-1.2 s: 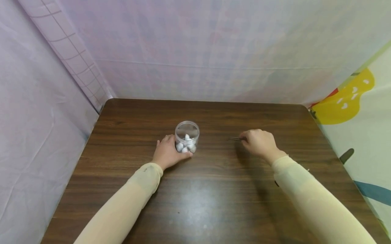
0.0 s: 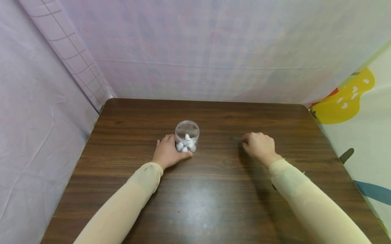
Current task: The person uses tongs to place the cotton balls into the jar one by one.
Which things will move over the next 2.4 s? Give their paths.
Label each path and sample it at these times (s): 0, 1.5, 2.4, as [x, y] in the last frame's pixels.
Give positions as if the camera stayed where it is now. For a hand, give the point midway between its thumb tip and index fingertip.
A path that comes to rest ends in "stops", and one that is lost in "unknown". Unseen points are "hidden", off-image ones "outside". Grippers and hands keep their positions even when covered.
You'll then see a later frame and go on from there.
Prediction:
right hand: [247, 141] [242, 147] unknown

